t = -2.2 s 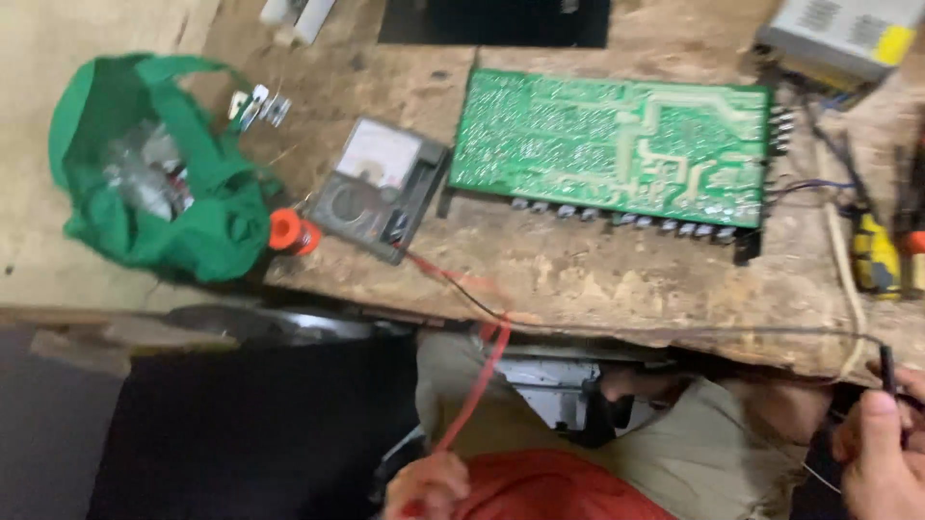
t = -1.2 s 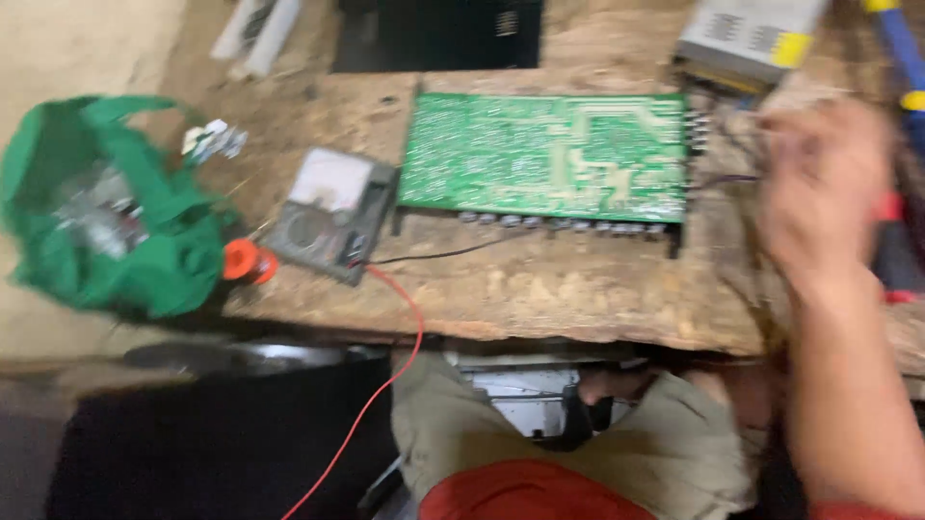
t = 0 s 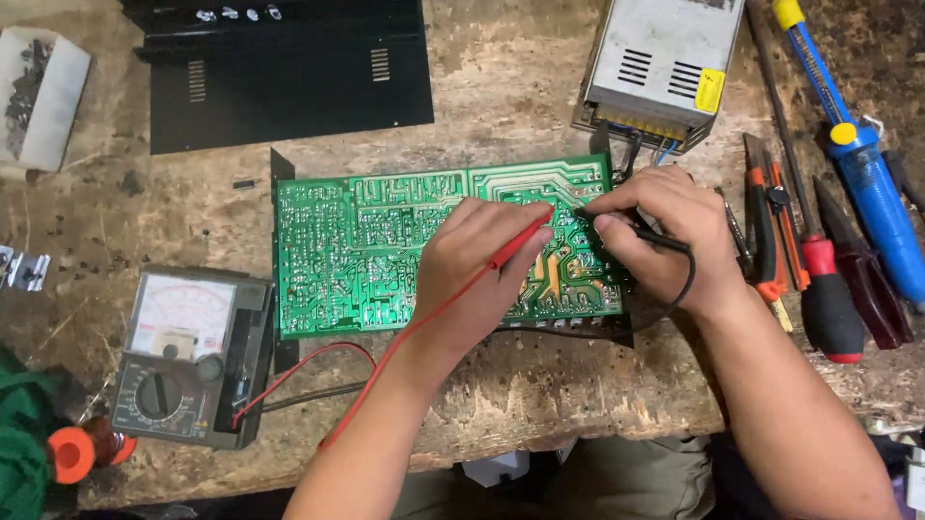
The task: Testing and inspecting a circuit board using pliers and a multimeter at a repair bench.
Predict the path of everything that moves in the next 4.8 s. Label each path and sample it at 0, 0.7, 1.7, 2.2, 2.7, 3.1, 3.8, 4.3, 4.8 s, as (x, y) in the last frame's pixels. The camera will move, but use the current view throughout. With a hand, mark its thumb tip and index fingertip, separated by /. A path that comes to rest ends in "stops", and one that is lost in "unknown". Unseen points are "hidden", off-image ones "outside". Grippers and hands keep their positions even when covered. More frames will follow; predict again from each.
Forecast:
left hand: (551, 230)/(559, 207) (554, 238)/(565, 217) (539, 247)/(553, 226) (545, 244)/(560, 229) (553, 242)/(562, 223) stops

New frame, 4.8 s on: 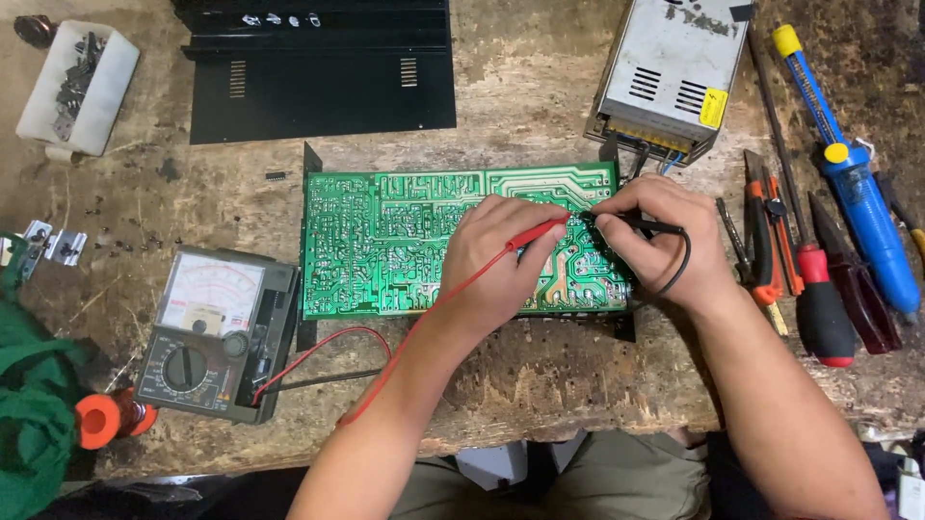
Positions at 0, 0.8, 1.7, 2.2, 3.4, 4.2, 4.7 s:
red multimeter probe with lead: (535, 233) (533, 223) (528, 222) (528, 222) (529, 219) (496, 199) (496, 198)
black multimeter probe with lead: (640, 224) (626, 243) (635, 236) (632, 234) (624, 240) stops
left hand: (561, 226)/(568, 215) (559, 218)/(566, 206) (560, 223)/(564, 209) (559, 216)/(569, 207) (555, 214)/(564, 207) (523, 193)/(526, 190) (523, 193)/(526, 191)
right hand: (600, 211)/(598, 210) (587, 231)/(586, 229) (592, 231)/(591, 221) (596, 219)/(597, 219) (582, 228)/(586, 226) (584, 225)/(582, 217) (585, 234)/(581, 233)

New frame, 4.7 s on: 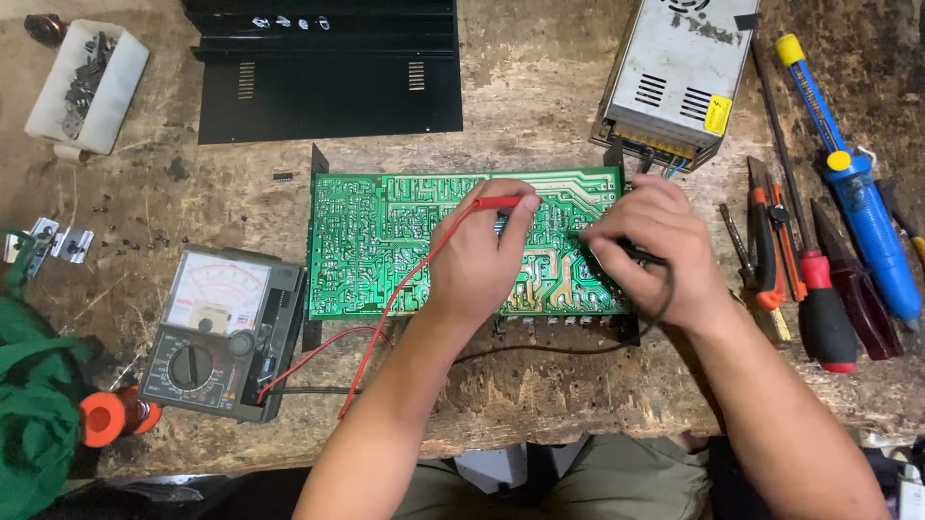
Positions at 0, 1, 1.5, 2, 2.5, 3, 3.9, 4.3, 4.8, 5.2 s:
red multimeter probe with lead: (502, 202) (493, 203) (651, 418) hidden hidden hidden hidden hidden hidden hidden
black multimeter probe with lead: (627, 248) (611, 237) (586, 349) stops
orange and black utility knife: (763, 235) (763, 235) (795, 240) (737, 151) (678, 203) (670, 190) stops
left hand: (529, 198)/(531, 196) (530, 200)/(523, 195) (695, 428)/(707, 425) outside (383, 177)/(347, 142) (404, 187)/(362, 159) (407, 187)/(370, 163) (408, 187)/(370, 162) (407, 186)/(370, 161) (408, 182)/(366, 155)
right hand: (589, 239)/(585, 238) (585, 231)/(584, 232) (765, 260)/(804, 211) (723, 195)/(736, 125) (593, 209)/(596, 195) (580, 217)/(581, 219) (579, 219)/(582, 224) (578, 215)/(580, 221) (574, 212)/(578, 221) (579, 218)/(573, 211)

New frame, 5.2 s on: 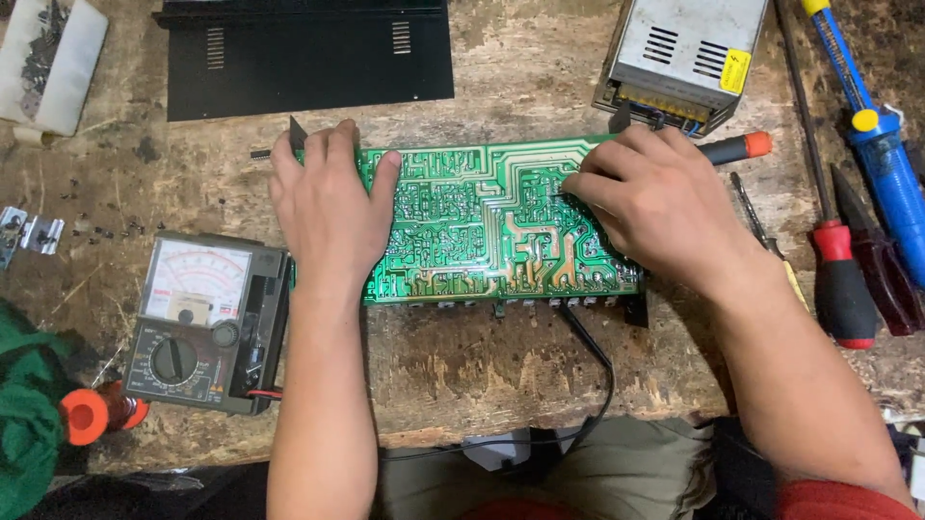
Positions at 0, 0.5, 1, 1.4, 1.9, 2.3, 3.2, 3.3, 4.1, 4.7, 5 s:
orange and black utility knife: (676, 163) (676, 162) (677, 164) (678, 161) (679, 165) (679, 162) (671, 171) (685, 167) (698, 174) stops
right hand: (580, 191)/(574, 184) (582, 197)/(568, 181) (578, 198)/(565, 182) (581, 201)/(571, 185) (580, 199)/(568, 180) (581, 202)/(574, 185) (577, 204)/(563, 189) (587, 201)/(581, 190) (584, 198)/(593, 197) stops

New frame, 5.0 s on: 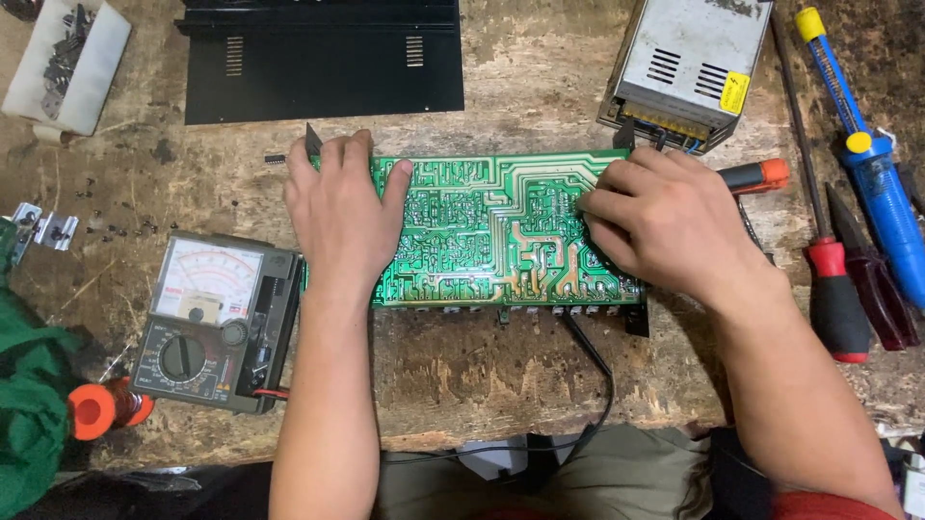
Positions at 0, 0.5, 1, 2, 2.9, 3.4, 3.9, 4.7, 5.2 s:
black multimeter probe with lead: (582, 341) (582, 341) (582, 341) (582, 341) (582, 341) (582, 341) (582, 341) (380, 501) outside
orange and black utility knife: (695, 183) (683, 194) (683, 194) (682, 196) (676, 198) (864, 119) hidden hidden hidden
left hand: (404, 162)/(362, 134) (403, 162)/(361, 134) (405, 163)/(362, 136) (405, 162)/(362, 134) (406, 161)/(363, 133) (402, 162)/(351, 122) outside outside outside
right hand: (589, 211)/(596, 208) (577, 222)/(581, 212) (576, 214)/(573, 205) (573, 214)/(576, 207) (566, 221)/(567, 209) (869, 74)/(888, 38) (680, 491)/(685, 427) outside outside

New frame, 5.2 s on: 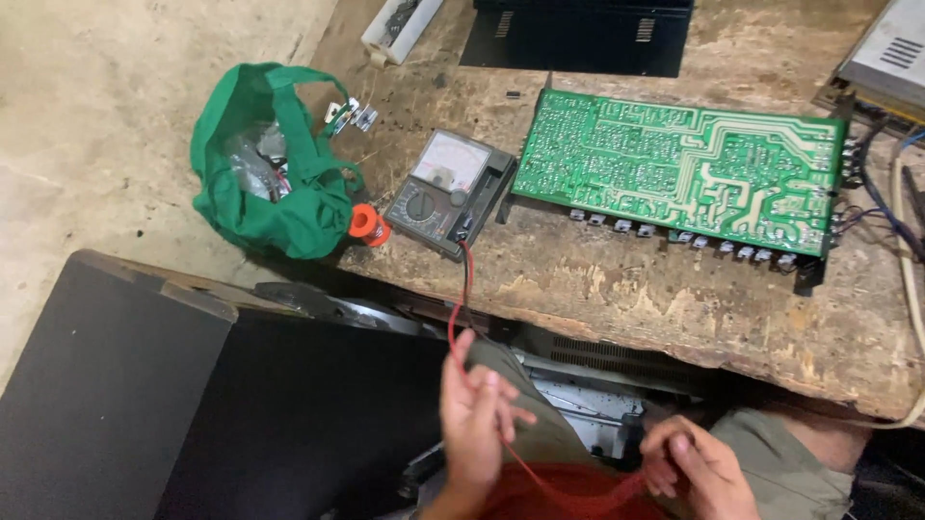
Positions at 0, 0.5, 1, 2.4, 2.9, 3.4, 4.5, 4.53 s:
red multimeter probe with lead: (622, 494) (559, 474) (607, 441) outside (869, 139) (831, 143) (820, 151) (821, 152)
black multimeter probe with lead: (474, 347) (531, 432) (391, 392) hidden (667, 127) (686, 162) (700, 167) (701, 166)
left hand: (495, 376)/(471, 335) (560, 444)/(561, 428) (386, 403)/(417, 435) unknown
right hand: (672, 446)/(643, 454) (559, 454)/(578, 458) (643, 427)/(625, 436) outside (812, 119)/(794, 114) (769, 130)/(771, 135) (757, 143)/(760, 143) (757, 143)/(760, 143)

